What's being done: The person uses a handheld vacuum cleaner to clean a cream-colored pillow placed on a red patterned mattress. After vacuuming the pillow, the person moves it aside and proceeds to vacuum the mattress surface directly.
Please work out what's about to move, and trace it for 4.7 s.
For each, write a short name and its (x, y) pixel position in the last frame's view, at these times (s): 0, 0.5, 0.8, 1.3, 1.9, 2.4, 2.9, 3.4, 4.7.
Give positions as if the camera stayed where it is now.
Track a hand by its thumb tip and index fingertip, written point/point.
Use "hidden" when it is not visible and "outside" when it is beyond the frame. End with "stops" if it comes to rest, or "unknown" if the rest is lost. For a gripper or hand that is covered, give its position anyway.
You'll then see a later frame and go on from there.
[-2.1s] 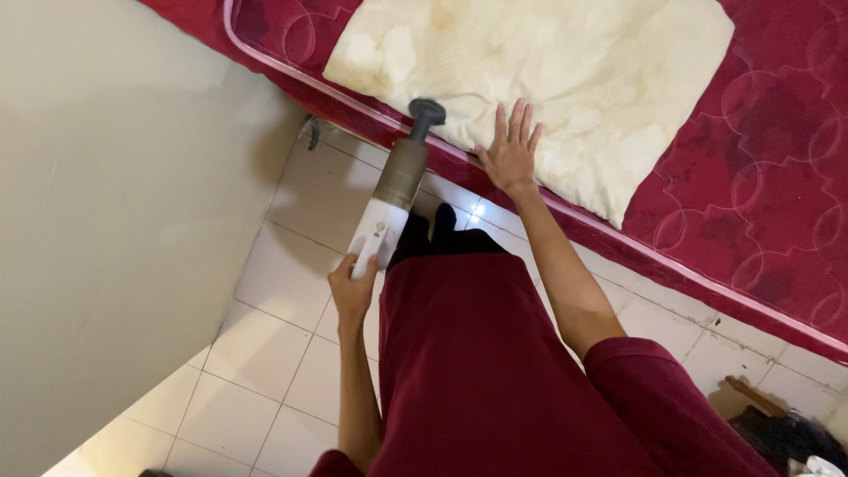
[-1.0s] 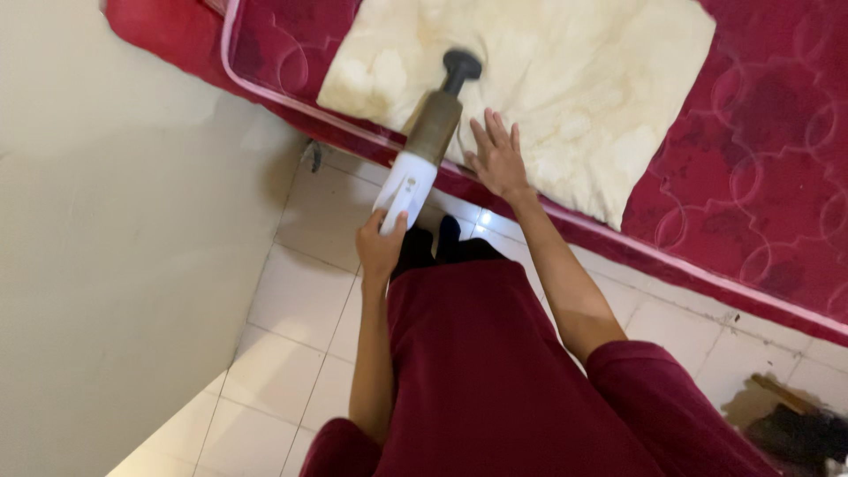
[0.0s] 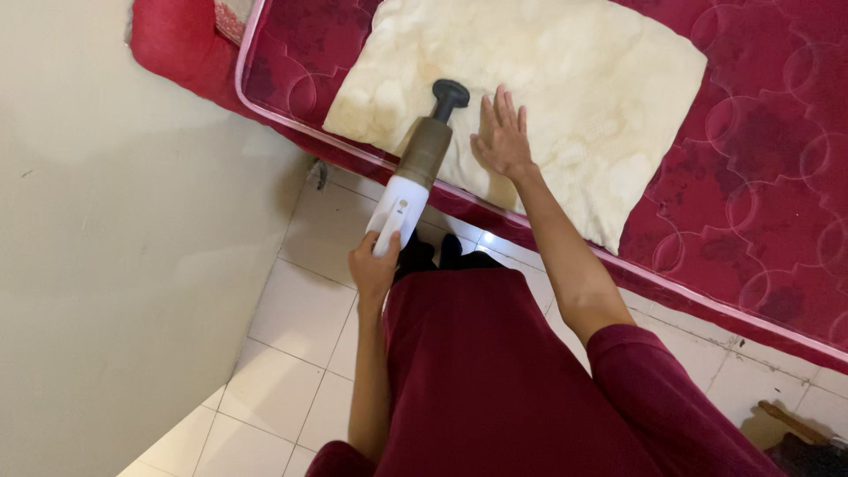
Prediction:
white and brown handheld vacuum cleaner: (415, 172) (405, 169) (396, 155) (381, 190) (381, 202) (371, 197) (358, 182) (346, 199) (329, 167)
left hand: (396, 231)/(387, 235) (388, 229)/(382, 234) (387, 212)/(380, 218) (371, 249)/(366, 256) (373, 259)/(374, 266) (368, 257)/(369, 261) (361, 239)/(368, 245) (347, 253)/(354, 260) (311, 221)/(315, 235)
right hand: (471, 138)/(488, 95) (467, 152)/(486, 108) (447, 164)/(463, 113) (450, 165)/(463, 113) (448, 163)/(462, 114) (454, 152)/(443, 119) (434, 175)/(420, 130) (429, 175)/(420, 129) (409, 164)/(415, 112)

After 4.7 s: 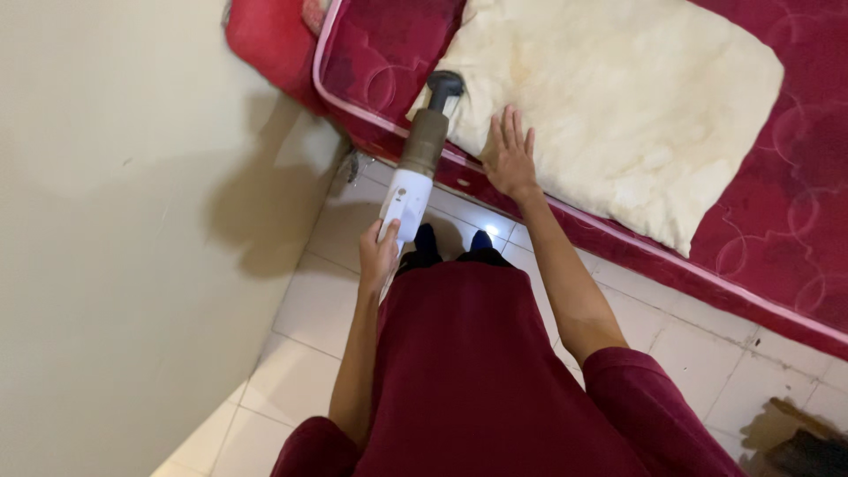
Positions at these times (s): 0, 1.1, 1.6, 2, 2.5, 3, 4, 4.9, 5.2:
white and brown handheld vacuum cleaner: (416, 167) (434, 149) (456, 121) (459, 139) (470, 128) (500, 98) (495, 91) (488, 86) (486, 98)
left hand: (396, 221)/(397, 235) (399, 197)/(395, 213) (424, 171)/(426, 177) (427, 187)/(426, 200) (439, 176)/(439, 188) (472, 148)/(469, 155) (473, 139)/(467, 150) (471, 131)/(473, 145) (468, 148)/(470, 165)
right hand: (483, 166)/(497, 114) (506, 165)/(529, 122) (505, 170)/(529, 125) (503, 168)/(530, 123) (529, 153)/(553, 109) (529, 140)/(550, 100) (534, 103)/(548, 72) stops

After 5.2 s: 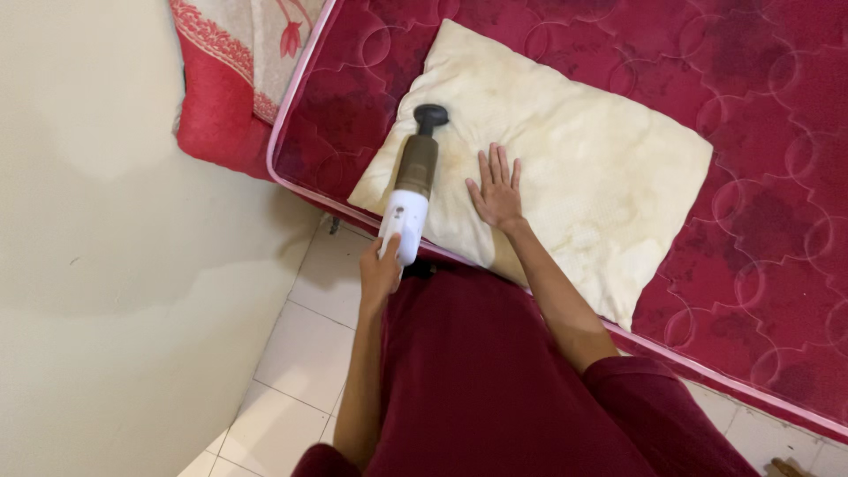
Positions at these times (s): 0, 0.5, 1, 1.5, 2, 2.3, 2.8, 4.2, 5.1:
white and brown handheld vacuum cleaner: (412, 188) (402, 185) (405, 152) (406, 135) (410, 132) (423, 105) (441, 108) (425, 85) (420, 89)
left hand: (396, 235)/(400, 249) (378, 228)/(382, 245) (385, 190)/(382, 210) (384, 165)/(380, 185) (383, 161)/(378, 182) (399, 135)/(395, 157) (414, 136)/(410, 154) (406, 110)/(405, 128) (392, 114)/(391, 134)
right hand: (468, 182)/(484, 151) (468, 178)/(486, 150) (439, 166)/(474, 122) (441, 169)/(472, 139) (443, 166)/(473, 138) (443, 165)/(472, 136) (443, 165)/(475, 137) (470, 146)/(502, 122) (470, 146)/(500, 122)

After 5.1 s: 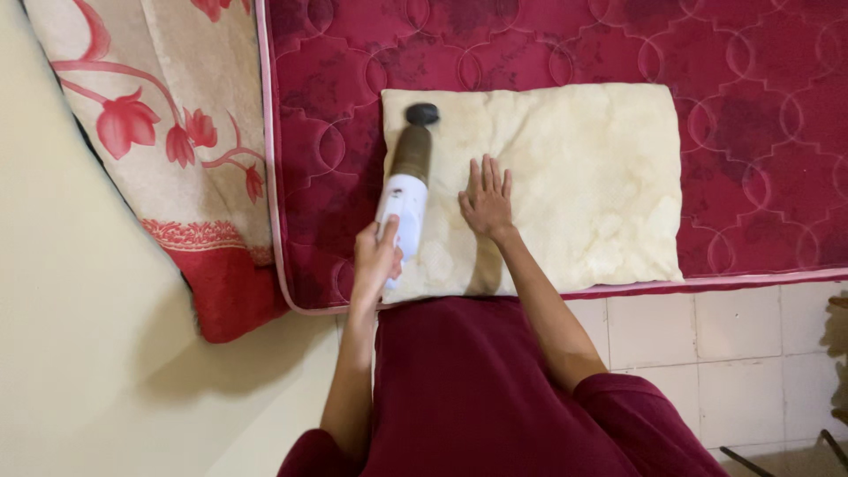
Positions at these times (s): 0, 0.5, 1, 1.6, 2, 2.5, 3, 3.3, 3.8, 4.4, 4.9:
white and brown handheld vacuum cleaner: (407, 182) (423, 174) (401, 200) (384, 217) (382, 224) (372, 183) (381, 238) (382, 231) (384, 252) (395, 285) (409, 335)
left hand: (394, 217)/(399, 232) (422, 207)/(425, 221) (383, 235)/(392, 255) (374, 251)/(384, 269) (362, 258)/(375, 278) (353, 214)/(367, 234) (362, 273)/(378, 290) (362, 269)/(378, 285) (366, 290)/(384, 304) (382, 322)/(400, 335) (405, 380)/(421, 391)
right hand: (461, 194)/(477, 160) (465, 207)/(477, 177) (462, 212)/(476, 185) (436, 227)/(448, 193) (436, 226)/(449, 193) (438, 230)/(451, 196) (436, 228)/(451, 194) (436, 228)/(450, 194) (439, 239)/(450, 201) (457, 282)/(455, 243) (462, 295)/(462, 256)

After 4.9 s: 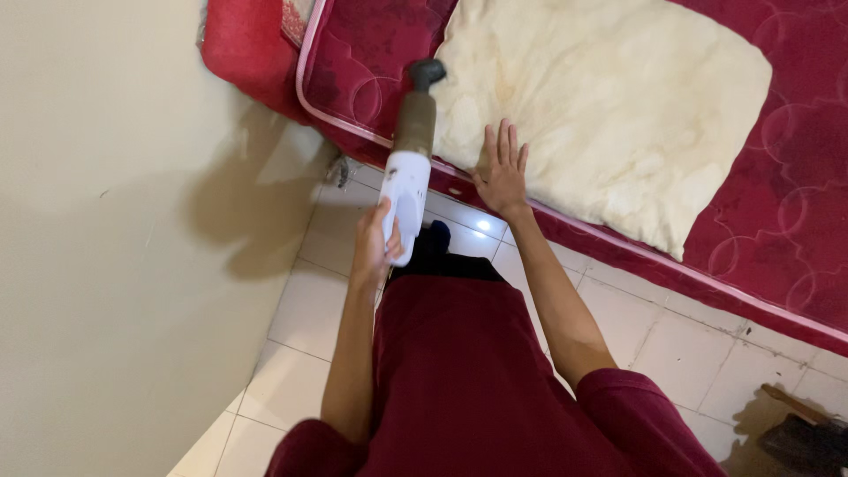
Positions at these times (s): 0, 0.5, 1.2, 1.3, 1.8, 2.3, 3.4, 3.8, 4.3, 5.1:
white and brown handheld vacuum cleaner: (409, 156) (393, 184) (372, 186) (369, 189) (388, 181) (446, 189) (517, 200) (505, 194) (535, 210) (542, 222)
left hand: (384, 199)/(394, 220) (361, 229)/(370, 253) (337, 222)/(343, 246) (335, 227)/(338, 250) (356, 231)/(362, 238) (421, 271)/(435, 268) (405, 178)/(398, 143) (418, 187)/(410, 151) (412, 176)/(412, 131) (431, 177)/(452, 137)
right hand: (469, 171)/(491, 126) (466, 180)/(492, 136) (428, 200)/(450, 179) (424, 200)/(445, 182) (380, 219)/(370, 244) (432, 247)/(445, 245) (536, 248)/(558, 230) (521, 236)/(541, 221) (553, 257)/(574, 243) (554, 268)/(575, 259)

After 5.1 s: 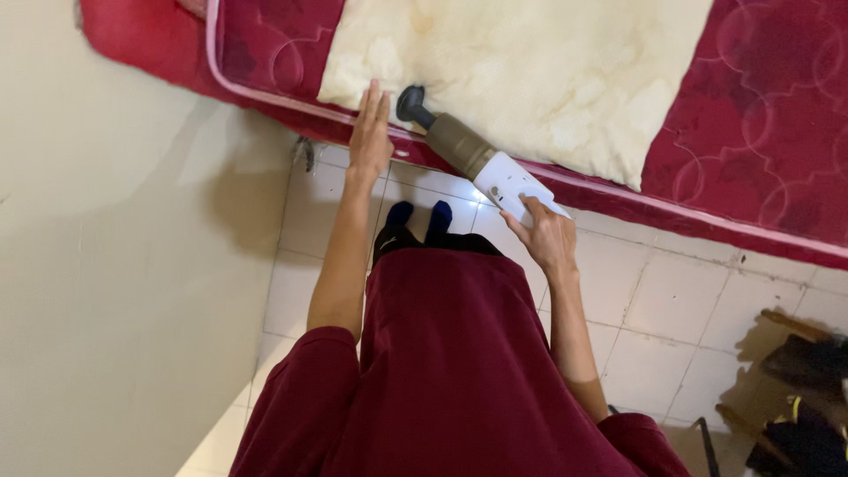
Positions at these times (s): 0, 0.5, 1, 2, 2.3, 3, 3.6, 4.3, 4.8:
white and brown handheld vacuum cleaner: (486, 166) (489, 183) (495, 209) (507, 218) (523, 239) (515, 198) (466, 176) (409, 168) (438, 166)
left hand: (374, 137)/(387, 91) (392, 138)/(410, 98) (389, 144)/(411, 106) (405, 138)/(424, 108) (435, 125)/(448, 105) (459, 127)/(499, 120) (442, 122)/(478, 119) (438, 126)/(468, 120) (450, 119)/(475, 113)
right hand: (503, 212)/(525, 200) (500, 225)/(525, 220) (495, 253)/(521, 252) (508, 262)/(531, 265) (526, 287)/(535, 295) (492, 235)/(470, 229) (440, 214)/(418, 206) (377, 209)/(352, 202) (411, 206)/(385, 197)

